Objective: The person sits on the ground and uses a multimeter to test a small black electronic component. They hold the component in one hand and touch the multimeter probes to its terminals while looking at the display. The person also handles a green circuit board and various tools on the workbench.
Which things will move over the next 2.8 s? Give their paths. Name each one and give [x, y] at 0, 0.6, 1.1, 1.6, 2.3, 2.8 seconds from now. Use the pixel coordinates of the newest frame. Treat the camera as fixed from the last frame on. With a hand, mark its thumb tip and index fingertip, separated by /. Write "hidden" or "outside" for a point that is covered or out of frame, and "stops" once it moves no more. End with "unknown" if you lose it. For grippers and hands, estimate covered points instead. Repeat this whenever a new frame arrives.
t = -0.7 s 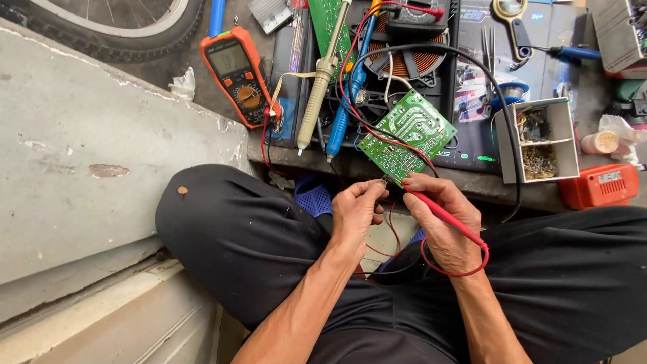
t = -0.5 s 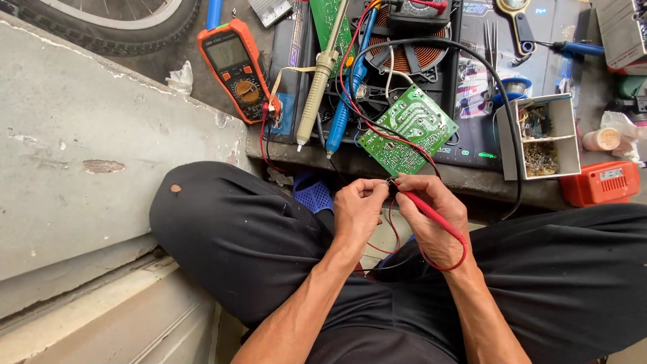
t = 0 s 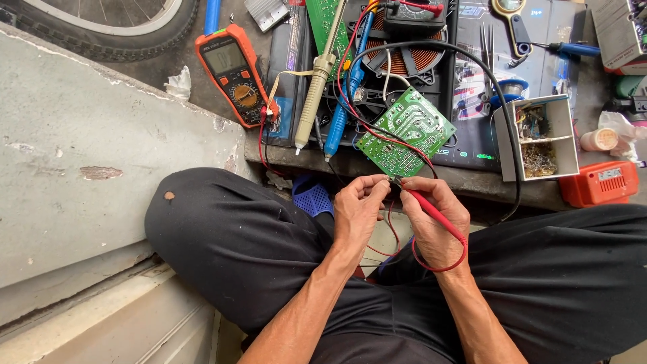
red multimeter probe: [431, 209] [430, 210] [443, 212] [436, 209] [433, 212] [431, 212]
right hand: [404, 192]/[407, 184] [404, 193]/[409, 184] [412, 192]/[420, 181] [402, 192]/[407, 183] [401, 195]/[404, 187] [402, 195]/[403, 187]

